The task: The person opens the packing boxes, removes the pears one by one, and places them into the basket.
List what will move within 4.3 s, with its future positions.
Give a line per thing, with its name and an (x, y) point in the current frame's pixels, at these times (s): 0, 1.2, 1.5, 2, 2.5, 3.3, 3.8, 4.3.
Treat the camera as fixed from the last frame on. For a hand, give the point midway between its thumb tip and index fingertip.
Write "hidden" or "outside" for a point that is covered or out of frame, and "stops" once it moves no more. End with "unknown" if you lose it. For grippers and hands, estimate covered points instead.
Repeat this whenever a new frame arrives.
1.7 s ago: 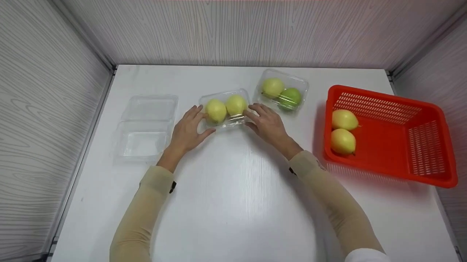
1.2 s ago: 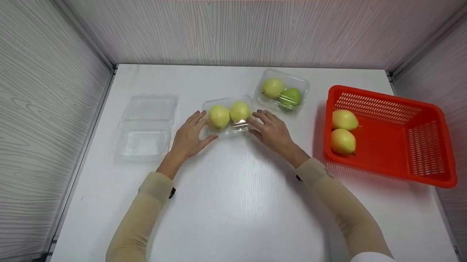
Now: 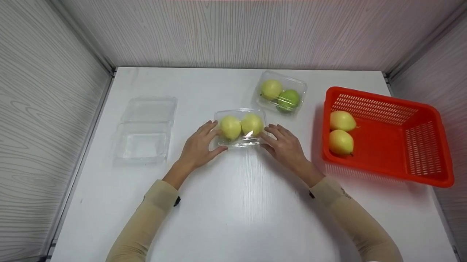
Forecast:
clear plastic clamshell box: (241, 128) (253, 137) (255, 139) stops
yellow pear: (252, 125) (264, 135) (266, 138) stops
yellow pear: (231, 127) (243, 135) (244, 138) (246, 140) stops
left hand: (222, 137) (233, 145) (235, 147) (236, 149) (237, 150) (224, 144) (224, 149) (228, 148)
right hand: (257, 135) (269, 146) (271, 148) (273, 151) (274, 152) (257, 154) (242, 158) (235, 157)

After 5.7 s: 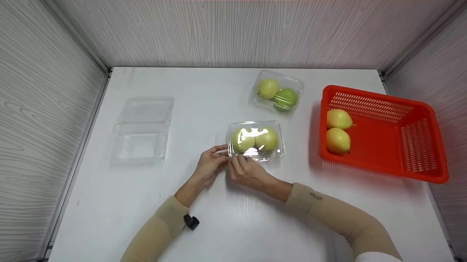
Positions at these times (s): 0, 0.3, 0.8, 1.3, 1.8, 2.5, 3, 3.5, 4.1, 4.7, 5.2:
left hand: (227, 148) (227, 148) (227, 147) (226, 147) (224, 146) (224, 146) (224, 146) (223, 146) (230, 158) (252, 158) (265, 156)
right hand: (231, 157) (231, 157) (233, 153) (233, 154) (244, 153) (260, 151) (273, 151) (276, 150) stops

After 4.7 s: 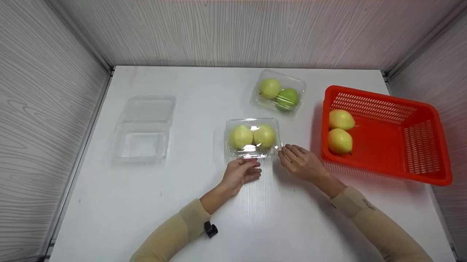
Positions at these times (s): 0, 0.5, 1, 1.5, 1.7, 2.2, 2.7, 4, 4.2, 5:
left hand: (254, 158) (266, 156) (267, 154) (267, 154) (267, 155) (266, 155) (266, 155) (231, 150) (227, 148) (226, 146)
right hand: (278, 150) (278, 150) (277, 150) (276, 151) (276, 150) (275, 149) (277, 144) (280, 134) (280, 132) (281, 122)

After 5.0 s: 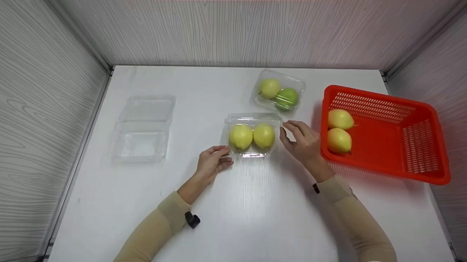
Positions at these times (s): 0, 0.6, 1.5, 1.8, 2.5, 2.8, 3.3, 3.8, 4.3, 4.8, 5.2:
clear plastic clamshell box: (252, 135) (252, 132) (252, 127) stops
right hand: (280, 122) (280, 108) (279, 89) (278, 83) (273, 76) (272, 76) (269, 78) (269, 76) (269, 77) (266, 96) (266, 112)

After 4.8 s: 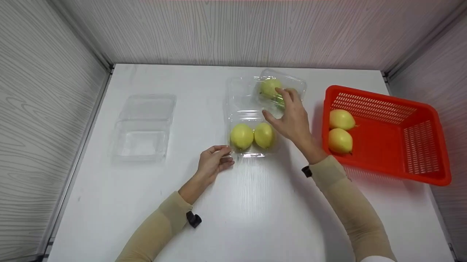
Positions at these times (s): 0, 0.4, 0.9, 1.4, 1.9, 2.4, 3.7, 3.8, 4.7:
yellow pear: (265, 135) (265, 135) (265, 135) (265, 135) (264, 135) (263, 134) (265, 127) (266, 127) (285, 127)
right hand: (267, 96) (267, 112) (265, 121) (261, 126) (257, 130) (255, 132) (259, 125) (260, 125) (279, 124)

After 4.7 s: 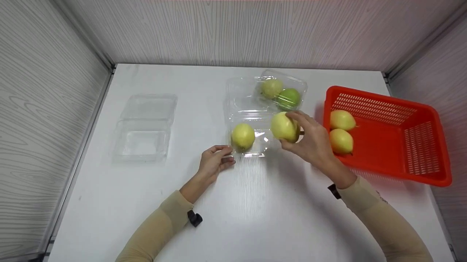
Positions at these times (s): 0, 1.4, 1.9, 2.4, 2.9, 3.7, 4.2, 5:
yellow pear: (285, 127) (360, 117) (369, 120) (370, 127) (366, 131) (360, 132) stops
right hand: (280, 124) (354, 113) (364, 116) (365, 122) (360, 128) (358, 120) (343, 111) (300, 117)

